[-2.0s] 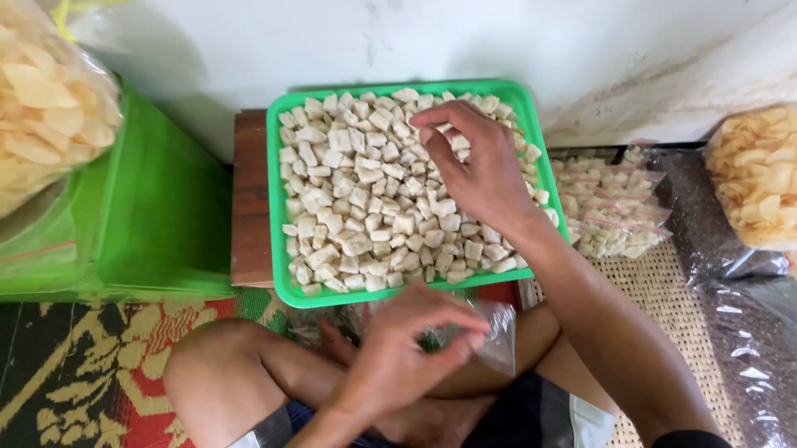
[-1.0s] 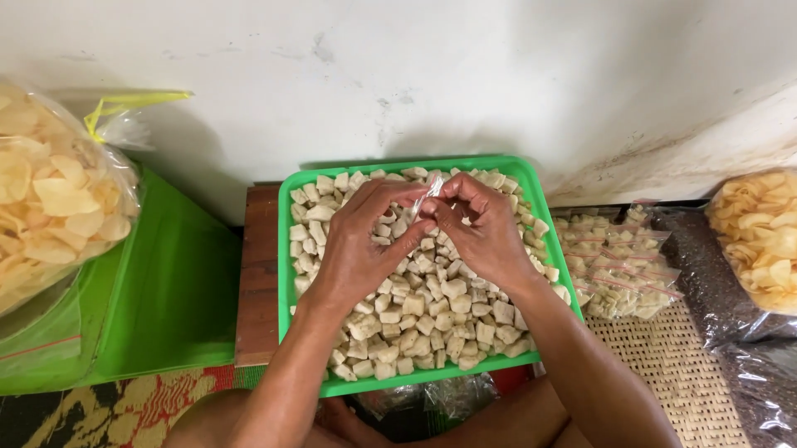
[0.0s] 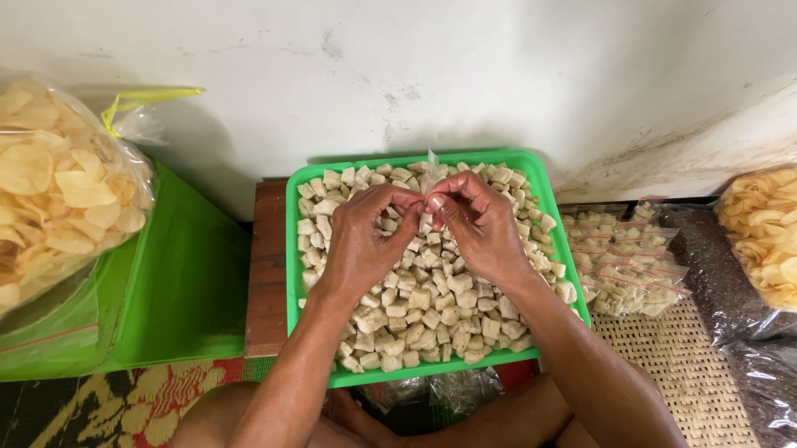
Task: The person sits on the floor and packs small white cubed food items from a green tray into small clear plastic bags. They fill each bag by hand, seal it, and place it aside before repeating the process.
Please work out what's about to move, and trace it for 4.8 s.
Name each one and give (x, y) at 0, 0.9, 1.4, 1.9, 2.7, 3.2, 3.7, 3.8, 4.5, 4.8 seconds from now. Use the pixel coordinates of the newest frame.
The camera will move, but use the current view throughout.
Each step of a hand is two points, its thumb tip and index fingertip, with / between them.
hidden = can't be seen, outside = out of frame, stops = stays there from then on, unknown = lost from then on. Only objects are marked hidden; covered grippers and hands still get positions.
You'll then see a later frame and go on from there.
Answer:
small clear zip bag: (430, 184) (424, 199) (412, 216) (414, 221) (393, 204) (393, 212) (383, 199) (380, 199) (394, 210) (393, 214)
white food cube: hidden hidden hidden hidden (464, 247) (402, 206) hidden hidden hidden hidden
white food cube: hidden hidden hidden hidden hidden hidden (453, 274) (453, 274) (412, 201) (392, 216)
left hand: (422, 204)/(425, 201) (406, 210)/(411, 208) (428, 245)/(427, 182) (422, 241)/(430, 196) (410, 213)/(392, 191) (416, 217)/(405, 191) (403, 209)/(386, 184) (406, 205)/(388, 182) (419, 220)/(401, 190) (420, 221)/(406, 188)
right hand: (432, 196)/(430, 198) (449, 206)/(431, 210) (426, 215)/(419, 206) (427, 223)/(415, 220) (467, 254)/(465, 250) (403, 213)/(412, 197) (465, 264)/(454, 247) (458, 284)/(456, 270) (417, 208)/(433, 199) (410, 212)/(408, 208)

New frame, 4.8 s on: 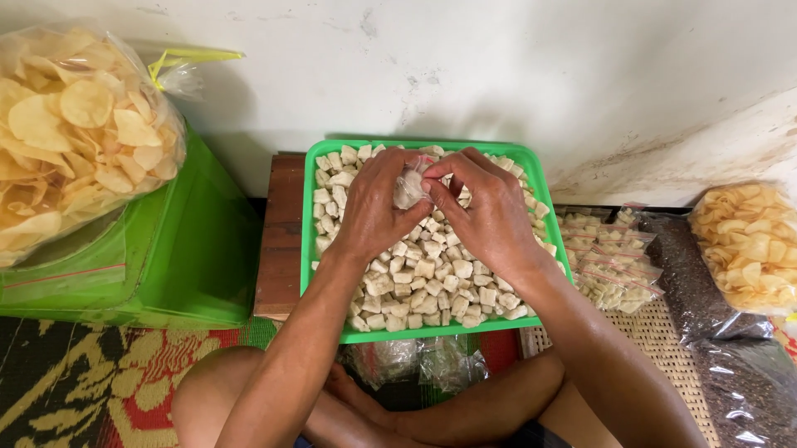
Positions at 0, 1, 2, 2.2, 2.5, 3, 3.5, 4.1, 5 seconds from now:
white food cube: hidden (482, 212) (427, 178) (413, 179) hidden hidden hidden hidden hidden
left hand: (434, 194)/(425, 162) (432, 188)/(422, 161) (435, 196)/(429, 165) (437, 191)/(429, 164) (430, 194)/(427, 159) (418, 190)/(417, 157) (429, 181)/(412, 138) (429, 182)/(410, 164) (424, 188)/(415, 165)
right hand: (428, 182)/(428, 177) (483, 222)/(481, 207) (428, 186)/(439, 172) (413, 178)/(420, 172) (415, 189)/(410, 204) (443, 207)/(443, 196) (425, 221)/(426, 215) (417, 224)/(419, 212) (414, 181)/(405, 174)

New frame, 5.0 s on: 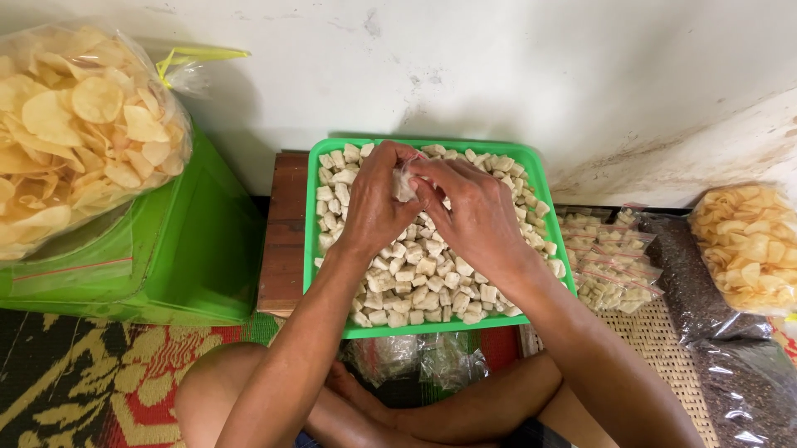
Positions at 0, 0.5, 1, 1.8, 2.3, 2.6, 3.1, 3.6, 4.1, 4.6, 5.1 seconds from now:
white food cube: hidden hidden hidden (454, 183) (412, 175) hidden hidden hidden hidden hidden hidden
right hand: (416, 179)/(407, 172) (416, 186)/(420, 186) (425, 178)/(410, 180) (456, 193)/(457, 184) (422, 179)/(414, 168) (421, 179)/(421, 172) (425, 195)/(407, 192) (472, 164)/(457, 157) (457, 245)/(456, 234) (467, 231)/(467, 224) (438, 181)/(443, 168)

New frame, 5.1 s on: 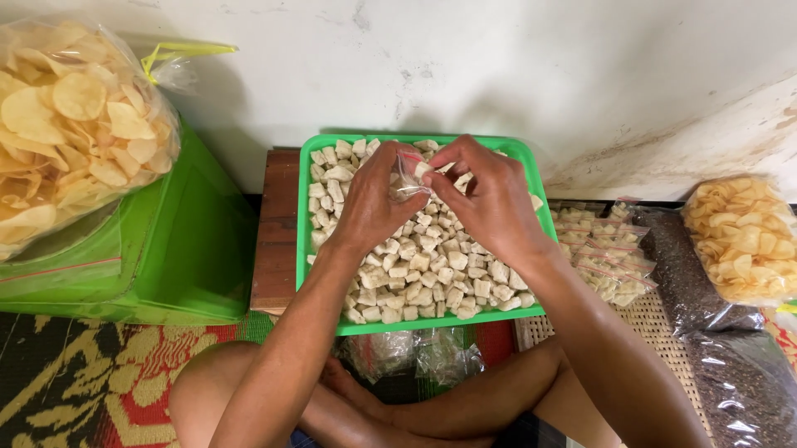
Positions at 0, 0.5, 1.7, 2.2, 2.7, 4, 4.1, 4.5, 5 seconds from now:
white food cube: (423, 171) (408, 178) hidden hidden hidden hidden hidden hidden hidden
white food cube: hidden hidden hidden (423, 161) (397, 172) hidden hidden hidden hidden
left hand: (428, 190)/(417, 164) (428, 190)/(415, 159) (421, 183)/(407, 164) (425, 193)/(411, 173) (428, 187)/(413, 164) (433, 178)/(406, 151) (434, 178)/(406, 152) (432, 179)/(407, 151) (438, 188)/(412, 159)
right hand: (430, 177)/(435, 163) (406, 187)/(411, 180) (449, 226)/(451, 223) (436, 166)/(432, 154) (406, 166)/(396, 166) (458, 215)/(461, 209) (459, 223)/(463, 216) (454, 237)/(457, 229) (430, 152)/(431, 140)

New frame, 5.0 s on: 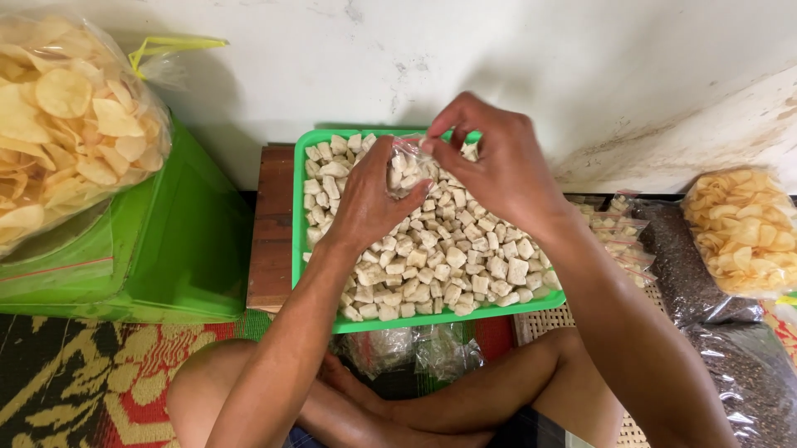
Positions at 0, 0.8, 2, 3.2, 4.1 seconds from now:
left hand: (436, 183)/(410, 154) (434, 183)/(416, 154) (408, 145)/(409, 144) (441, 178)/(423, 155) (414, 167)/(406, 135)
right hand: (427, 146)/(429, 134) (437, 149)/(438, 148) (420, 157)/(423, 153) (425, 159)/(428, 152) (426, 157)/(420, 151)

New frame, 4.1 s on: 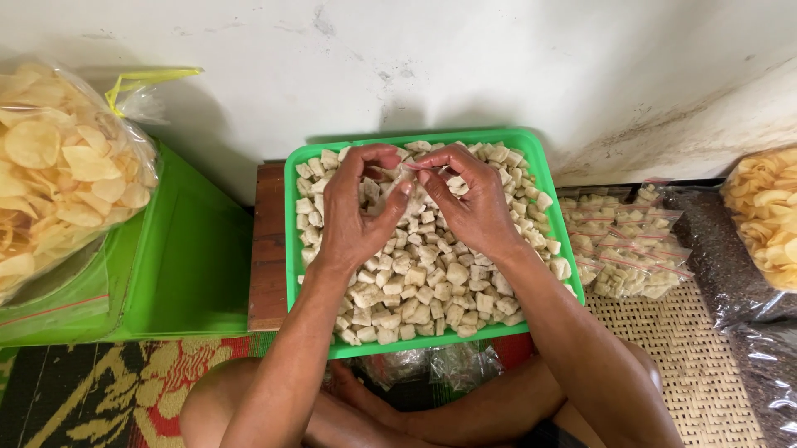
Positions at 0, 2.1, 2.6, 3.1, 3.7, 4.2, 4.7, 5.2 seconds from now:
small clear zip bag: (398, 184) (678, 290) (670, 284) (673, 293) stops
right hand: (417, 170)/(410, 165) (679, 295)/(670, 292) (672, 287)/(675, 277) (682, 278)/(682, 266) (508, 196)/(509, 199) (418, 190)/(418, 190) (425, 187)/(424, 187) (427, 192)/(425, 194)

